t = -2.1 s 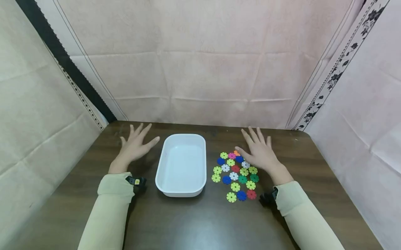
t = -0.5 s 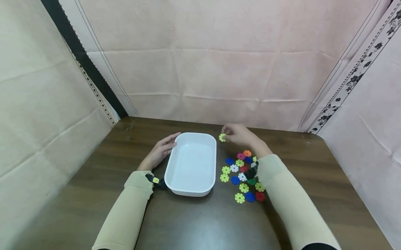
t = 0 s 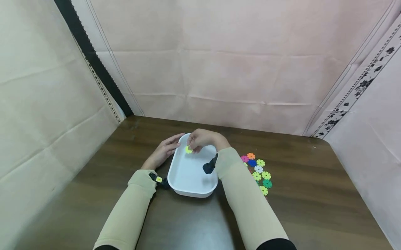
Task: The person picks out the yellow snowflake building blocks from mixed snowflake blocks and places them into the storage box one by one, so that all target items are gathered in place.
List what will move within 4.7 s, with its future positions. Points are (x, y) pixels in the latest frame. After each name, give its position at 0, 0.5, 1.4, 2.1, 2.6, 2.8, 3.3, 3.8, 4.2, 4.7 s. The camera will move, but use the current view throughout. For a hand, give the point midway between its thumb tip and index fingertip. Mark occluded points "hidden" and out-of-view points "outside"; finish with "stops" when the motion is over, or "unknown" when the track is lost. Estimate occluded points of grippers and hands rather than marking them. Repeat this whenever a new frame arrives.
yellow snowflake block: (261, 163) (261, 163) (261, 163) (261, 163) (261, 163) (261, 163) (261, 162) (263, 159) (264, 159) (258, 150)
right hand: (188, 147) (188, 150) (193, 144) (233, 146) (262, 160) (259, 160) (260, 161) (262, 159) (263, 156) (257, 148)

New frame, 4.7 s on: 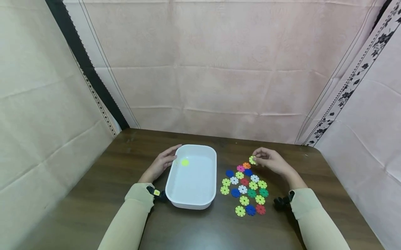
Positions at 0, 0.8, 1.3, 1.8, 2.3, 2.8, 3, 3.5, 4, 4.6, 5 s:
yellow snowflake block: (253, 160) (203, 157) (196, 162) stops
right hand: (252, 158) (202, 155) (193, 160) (192, 158) (192, 155) (199, 151) (208, 149) (229, 157) (238, 173) stops

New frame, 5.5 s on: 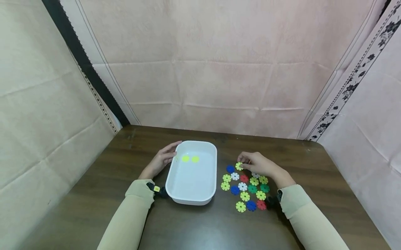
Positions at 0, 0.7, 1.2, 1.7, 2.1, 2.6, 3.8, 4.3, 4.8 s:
yellow snowflake block: (239, 166) (237, 164) (227, 155) (206, 155) (206, 157) (206, 161) stops
right hand: (237, 165) (237, 162) (227, 154) (203, 153) (202, 155) (197, 155) (220, 156) (227, 169) (225, 177)

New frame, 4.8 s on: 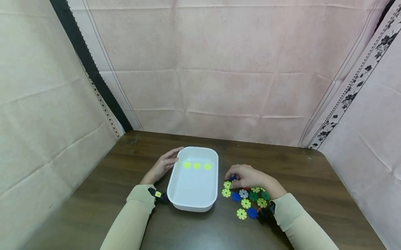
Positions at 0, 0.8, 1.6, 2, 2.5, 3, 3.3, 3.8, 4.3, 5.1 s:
yellow snowflake block: (227, 185) (227, 184) (226, 185) (227, 184) (227, 183) (226, 183) (226, 182) (225, 180) (222, 171) (188, 171)
right hand: (226, 184) (225, 186) (225, 185) (225, 185) (225, 182) (225, 181) (225, 180) (224, 179) (219, 168) (186, 168)

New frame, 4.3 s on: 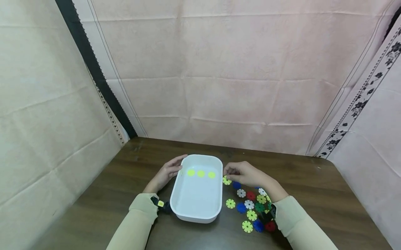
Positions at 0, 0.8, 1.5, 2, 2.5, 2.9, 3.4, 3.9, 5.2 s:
yellow snowflake block: (227, 180) (191, 179) (190, 179) (188, 183) stops
right hand: (224, 177) (189, 176) (189, 175) (187, 175) (187, 172) (188, 168) (217, 167) (235, 189) (228, 204)

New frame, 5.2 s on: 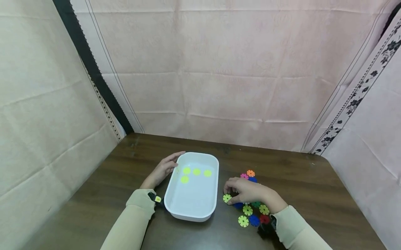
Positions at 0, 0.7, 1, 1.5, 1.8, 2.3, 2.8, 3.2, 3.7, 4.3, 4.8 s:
yellow snowflake block: (227, 198) (227, 194) (228, 193) (228, 191) (229, 189) (216, 176) (199, 178) stops
right hand: (225, 199) (225, 194) (225, 192) (226, 189) (226, 187) (214, 175) (196, 175) (195, 177) (195, 175) (194, 175) (196, 170)

